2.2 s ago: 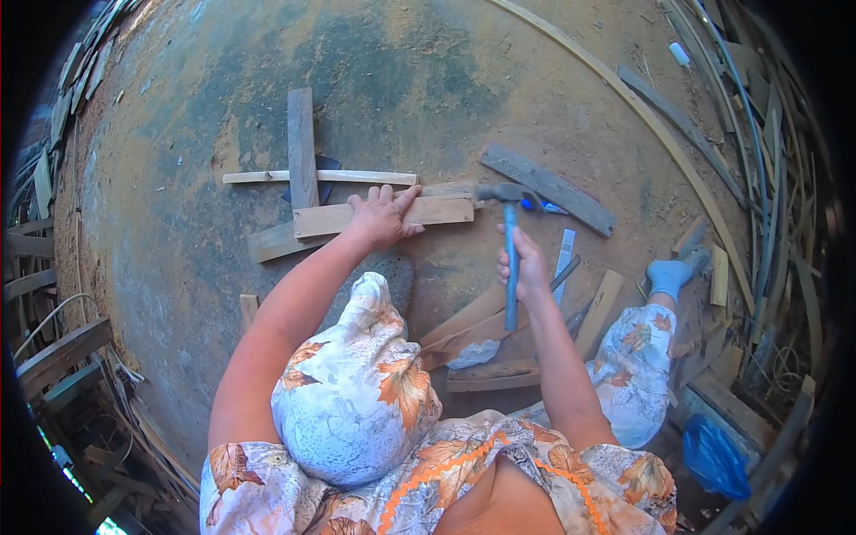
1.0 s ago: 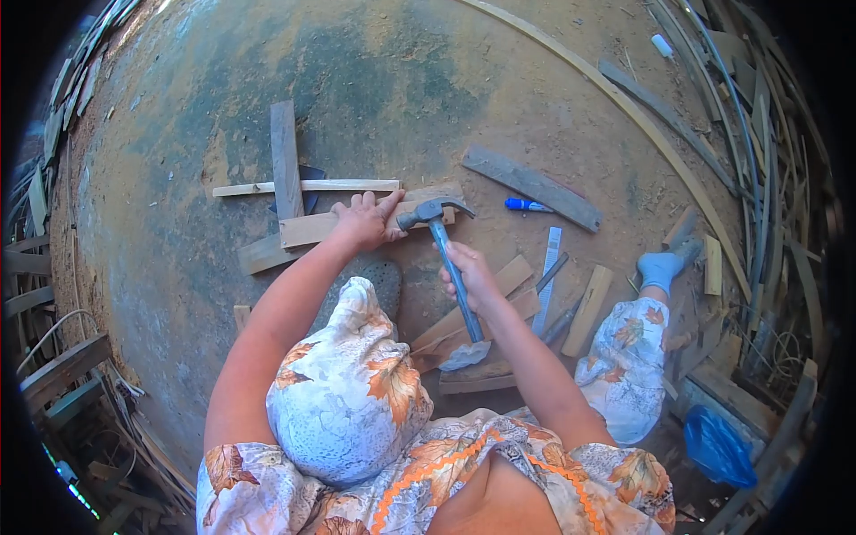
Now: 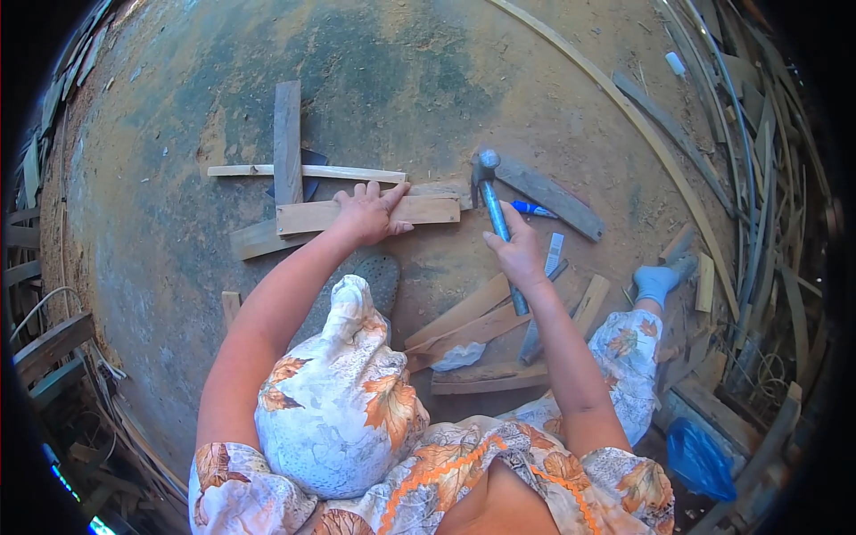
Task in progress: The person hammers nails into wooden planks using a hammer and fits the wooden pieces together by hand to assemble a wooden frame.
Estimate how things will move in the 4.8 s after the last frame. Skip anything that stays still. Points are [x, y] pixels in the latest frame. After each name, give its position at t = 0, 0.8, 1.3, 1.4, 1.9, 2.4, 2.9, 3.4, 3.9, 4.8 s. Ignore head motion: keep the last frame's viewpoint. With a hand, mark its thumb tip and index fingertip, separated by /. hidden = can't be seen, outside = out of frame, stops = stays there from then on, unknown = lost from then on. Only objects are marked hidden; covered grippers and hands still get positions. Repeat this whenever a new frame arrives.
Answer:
claw hammer with blue handle: [496, 214] [474, 193] [474, 184] [462, 189] [473, 183] [477, 190] [457, 196] [467, 193] [480, 195] [487, 198]
right hand: [489, 232]/[500, 201] [461, 206]/[469, 182] [457, 192]/[468, 170] [447, 203]/[456, 181] [464, 187]/[465, 174] [465, 189]/[466, 188] [436, 198]/[443, 203] [448, 194]/[456, 195] [458, 204]/[467, 203] [474, 214]/[483, 211]

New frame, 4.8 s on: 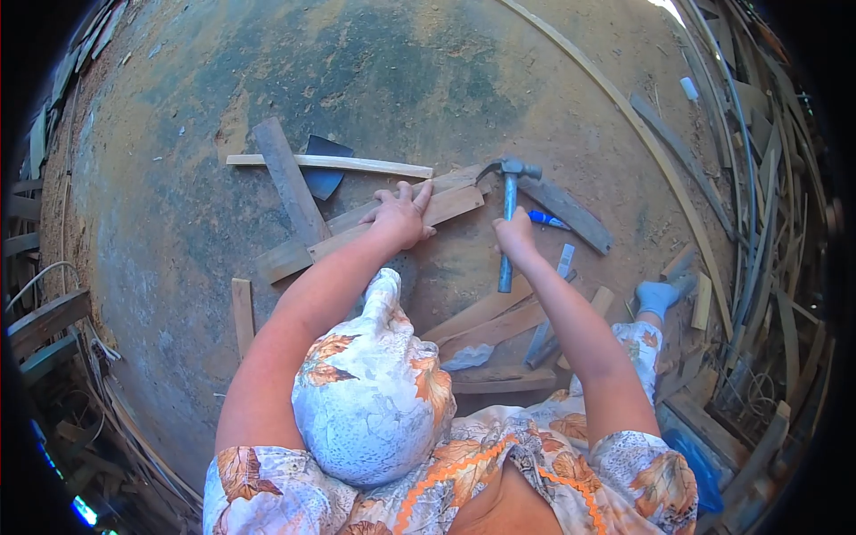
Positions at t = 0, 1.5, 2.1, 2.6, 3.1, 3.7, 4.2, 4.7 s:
claw hammer with blue handle: [510, 206] [534, 197] [505, 178] [500, 181] [483, 189] [476, 198] [471, 205] [492, 187]
right hand: [497, 220]/[505, 218] [518, 206]/[531, 211] [491, 189]/[499, 192] [488, 198]/[496, 196] [466, 209]/[473, 207] [461, 219]/[473, 212] [453, 226]/[471, 219] [473, 199]/[479, 196]

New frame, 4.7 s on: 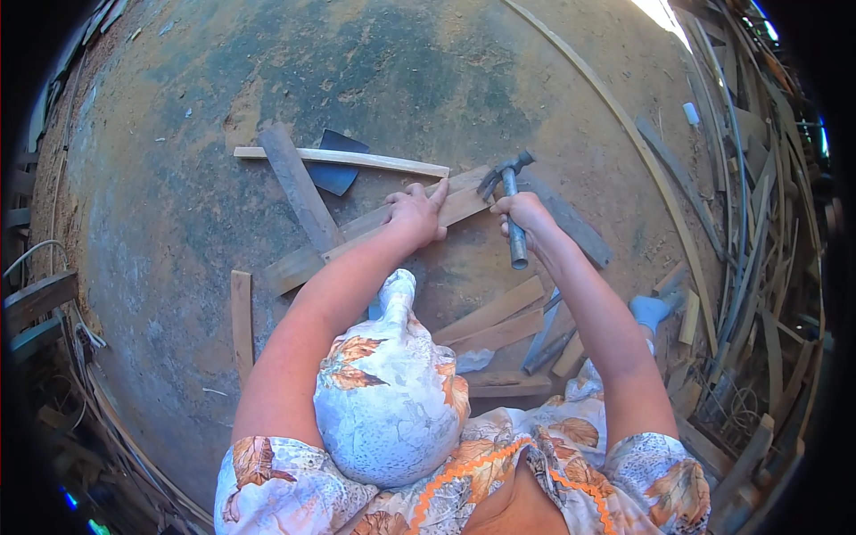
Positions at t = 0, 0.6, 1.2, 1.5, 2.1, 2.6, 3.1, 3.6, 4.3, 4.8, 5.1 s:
claw hammer with blue handle: [512, 198] [492, 209] [486, 217] [521, 210] [558, 217] [558, 209] [554, 215] [521, 220] [551, 232] [543, 279] [543, 241]
right hand: [493, 208]/[499, 206] [478, 227]/[489, 221] [466, 237]/[483, 233] [500, 217]/[515, 217] [559, 218]/[545, 226] [554, 210]/[539, 221] [561, 216]/[542, 225] [534, 216]/[518, 231] [546, 238]/[537, 249] [537, 286]/[534, 295] [540, 255]/[541, 249]

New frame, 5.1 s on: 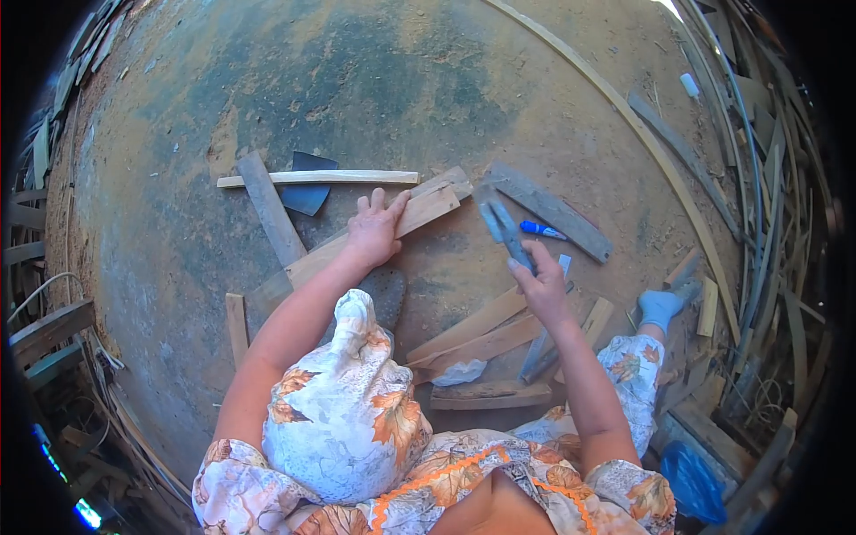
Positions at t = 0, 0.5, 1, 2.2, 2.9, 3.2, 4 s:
claw hammer with blue handle: [515, 245] [443, 215] [422, 227] [466, 210] [511, 286] [499, 298] [497, 306]
light wooden plank with grey leg nailed on: [373, 234] [371, 234] [372, 232] [369, 235] [359, 226] [359, 203] [354, 244]
grey weathered plank: [551, 210] [551, 210] [551, 210] [551, 210] [551, 210] [551, 210] [539, 198]
left hand: [395, 246]/[406, 192] [388, 242]/[401, 193] [389, 242]/[402, 196] [389, 243]/[404, 190] [385, 236]/[401, 184] [374, 228]/[396, 168] [374, 255]/[380, 212]
right hand: [512, 261]/[514, 254] [464, 234]/[478, 228] [451, 248]/[463, 239] [480, 224]/[479, 229] [518, 305]/[525, 295] [510, 322]/[517, 313] [557, 225]/[552, 189]

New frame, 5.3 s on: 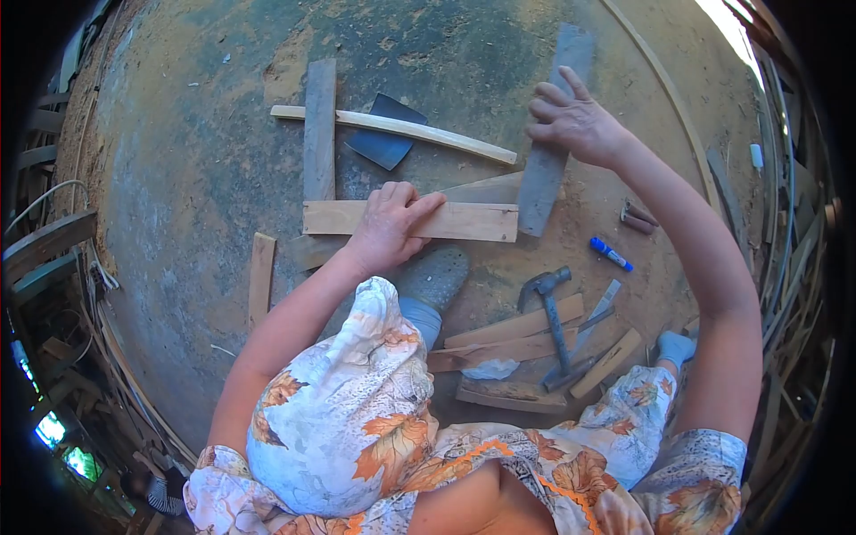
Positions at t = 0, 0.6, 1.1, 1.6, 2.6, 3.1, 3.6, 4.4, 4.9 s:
light wooden plank with grey leg nailed on: [411, 219] [411, 206] [417, 208] [446, 208] [454, 201] [453, 201] [454, 188] [464, 193] [467, 193]
grey weathered plank: [555, 131] [486, 138] [490, 134] [534, 135] [548, 127] [550, 126] [550, 128] [538, 126] [538, 123]
left hand: [418, 239]/[440, 198] [422, 226]/[444, 186] [448, 227]/[458, 183] [479, 225]/[491, 185] [488, 219]/[498, 174] [514, 216]/[538, 177] [512, 208]/[538, 175] [520, 216]/[548, 183] [530, 215]/[548, 177]
right hand: [562, 130]/[539, 133] [542, 168]/[544, 148] [510, 223]/[505, 211] [530, 222]/[528, 212] [558, 204]/[557, 204] [554, 200]/[549, 198] [551, 203]/[553, 190] [555, 204]/[555, 190] [559, 205]/[555, 189]

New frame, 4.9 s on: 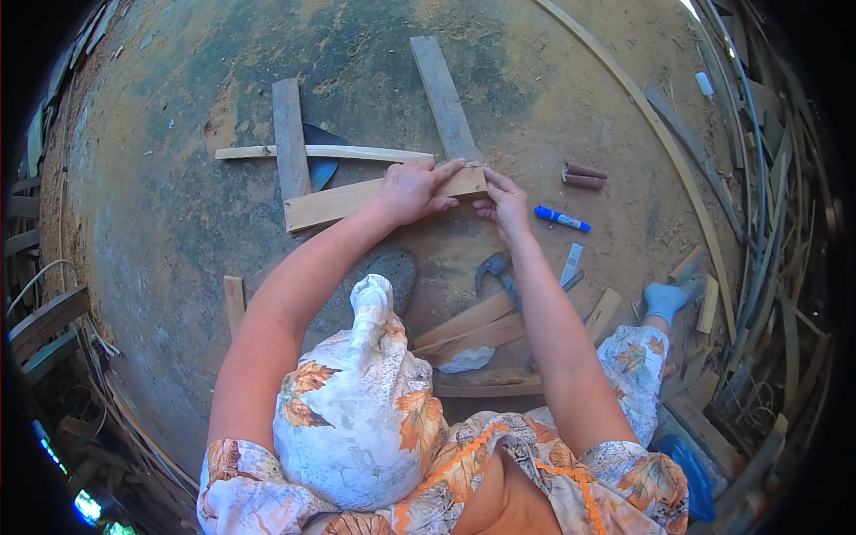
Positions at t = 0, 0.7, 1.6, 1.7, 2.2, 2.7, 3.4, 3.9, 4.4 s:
claw hammer with blue handle: [500, 274] [500, 274] [522, 291] [524, 288] [529, 189] [508, 188] [517, 175] [516, 183] [518, 166]
right hand: [486, 183]/[480, 169] [481, 177]/[480, 166] [516, 303]/[522, 286] [522, 298]/[526, 284] [520, 191]/[521, 168] [517, 193]/[519, 169] [517, 189]/[517, 166] [516, 186]/[518, 164] [525, 182]/[525, 163]

